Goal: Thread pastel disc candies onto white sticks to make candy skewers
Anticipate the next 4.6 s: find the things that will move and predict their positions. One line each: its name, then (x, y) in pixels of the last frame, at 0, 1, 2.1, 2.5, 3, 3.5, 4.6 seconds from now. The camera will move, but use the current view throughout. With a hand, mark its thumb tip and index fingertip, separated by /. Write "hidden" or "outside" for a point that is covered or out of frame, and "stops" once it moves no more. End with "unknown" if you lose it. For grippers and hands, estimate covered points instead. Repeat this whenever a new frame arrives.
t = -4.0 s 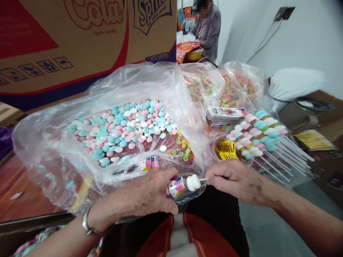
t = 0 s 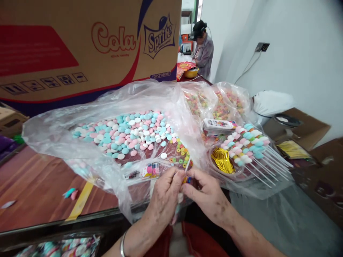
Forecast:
pastel candy skewer: (179, 199) (170, 211) (182, 187) (181, 188) (181, 188) (191, 192) (185, 195)
clear printed candy wrapper: (178, 201) (168, 216) (181, 188) (180, 191) (180, 191) (190, 195) (184, 198)
gold twist tie: hidden hidden hidden hidden hidden (203, 165) (191, 171)
right hand: (181, 187)/(183, 185) (195, 183)/(187, 185) (226, 163)/(230, 170) (225, 161)/(225, 166) (226, 161)/(227, 166) (212, 161)/(208, 166) (195, 177)/(193, 177)

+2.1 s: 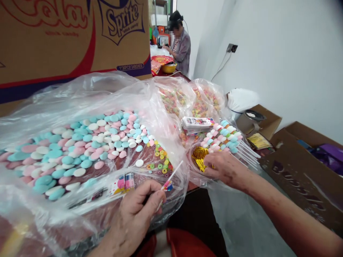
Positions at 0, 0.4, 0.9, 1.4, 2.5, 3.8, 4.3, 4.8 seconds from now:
pastel candy skewer: (159, 205) (158, 207) (158, 208) (169, 211) (162, 215) (133, 190) hidden hidden
clear printed candy wrapper: (158, 207) (156, 211) (155, 212) (168, 216) (161, 220) (133, 192) hidden hidden
gold twist tie: hidden hidden hidden (182, 173) (169, 182) (137, 179) hidden hidden
left hand: (165, 190)/(163, 204) (167, 190)/(164, 203) (167, 190)/(165, 201) (178, 182)/(176, 192) (176, 181)/(168, 187) (100, 201)/(135, 223) unknown
right hand: (206, 165)/(210, 171) (205, 161)/(206, 166) (206, 161)/(207, 166) (191, 168)/(187, 174) (174, 190)/(172, 188) (143, 189)/(139, 197) (137, 221)/(137, 235) (148, 206)/(151, 218)

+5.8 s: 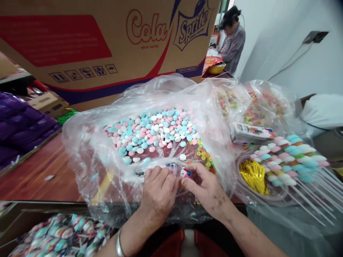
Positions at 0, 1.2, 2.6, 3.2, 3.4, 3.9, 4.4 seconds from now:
pastel candy skewer: hidden hidden hidden (299, 160) (250, 179) (239, 185) (232, 191)
clear printed candy wrapper: (174, 172) (199, 180) hidden (197, 179) (195, 180) (194, 182) (196, 192)
left hand: (177, 176)/(175, 183) (201, 180)/(196, 192) unknown
right hand: (186, 178)/(186, 174) (212, 179)/(214, 181) (286, 182)/(280, 175) (342, 199)/(331, 186) (311, 200)/(295, 188) (296, 201)/(275, 190) (280, 192)/(267, 189)

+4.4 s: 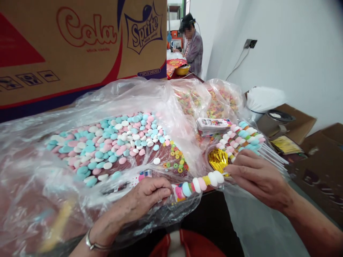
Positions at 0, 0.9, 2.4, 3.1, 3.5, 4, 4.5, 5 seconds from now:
pastel candy skewer: (198, 185) (189, 191) (176, 209) (163, 205) (162, 191) (158, 212) (154, 221) (173, 216)
clear printed candy wrapper: (168, 196) (168, 212) (174, 212) (162, 207) (162, 192) (155, 217) (152, 227) (173, 217)
left hand: (172, 190)/(168, 203) (180, 210)/(181, 206) (191, 231)/(186, 217) (170, 173)/(173, 186) (163, 167)/(165, 180) (172, 187)/(170, 193) (173, 190)/(172, 206) (186, 202)/(180, 217)
right hand: (232, 174)/(224, 175) (216, 175)/(211, 179) (189, 188)/(198, 195) (173, 179)/(163, 165) (160, 184)/(165, 178) (171, 190)/(165, 180) (178, 182)/(175, 188) (184, 203)/(183, 201)

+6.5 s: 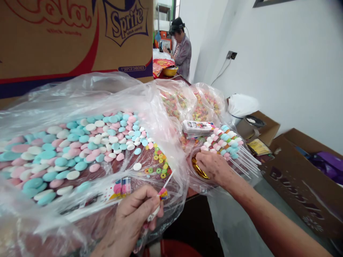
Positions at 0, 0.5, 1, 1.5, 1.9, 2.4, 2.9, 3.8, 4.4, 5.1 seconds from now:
pastel candy skewer: (151, 217) (149, 219) (150, 220) (150, 219) (150, 218) (151, 216) (165, 214) (158, 219) (160, 241) (145, 198)
clear printed candy wrapper: (148, 221) (146, 224) (147, 224) (148, 224) (148, 223) (148, 221) (163, 220) (157, 224) (155, 244) (145, 200)
gold twist tie: hidden (202, 154) (202, 154) (202, 154) (202, 156) (210, 155) (180, 182) (161, 181) (156, 183) (148, 187)
left hand: (162, 196)/(159, 211) (159, 196)/(158, 210) (160, 197)/(159, 212) (160, 198)/(157, 211) (160, 197)/(158, 213) (161, 196)/(159, 211) (175, 188)/(175, 200) (172, 181)/(169, 191) (178, 235)/(182, 240) (143, 187)/(159, 192)
right hand: (198, 160)/(199, 164) (205, 154)/(203, 158) (207, 156)/(204, 158) (207, 157)/(203, 158) (205, 160)/(206, 163) (215, 156)/(212, 159) (186, 186)/(179, 193) (176, 202)/(169, 195) (180, 234)/(179, 226) (163, 182)/(158, 193)

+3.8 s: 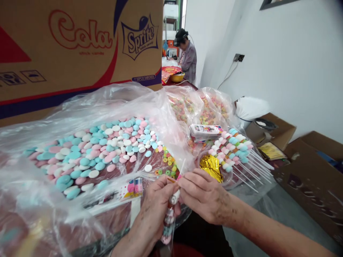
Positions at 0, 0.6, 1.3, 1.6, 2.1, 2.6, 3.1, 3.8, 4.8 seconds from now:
pastel candy skewer: (170, 216) (172, 236) (159, 194) (159, 190) (65, 217) hidden hidden hidden hidden
clear printed candy wrapper: (169, 220) (168, 238) (159, 195) (159, 192) (65, 212) hidden hidden hidden hidden
gold twist tie: (172, 180) (168, 181) (161, 183) (162, 180) hidden hidden hidden hidden hidden
clear printed candy wrapper: hidden hidden hidden hidden (118, 199) (118, 199) (124, 197) (134, 193) (164, 222)
left hand: (182, 180)/(179, 190) (188, 232)/(193, 237) (157, 184)/(171, 190) (127, 186)/(158, 204) (87, 228)/(77, 219) unknown
right hand: (186, 200)/(179, 194) (191, 230)/(190, 224) (175, 180)/(171, 189) (169, 185)/(164, 193) (140, 231)/(138, 244) (153, 212)/(151, 224) (157, 212)/(153, 223) (148, 199)/(146, 194) (179, 200)/(181, 210)

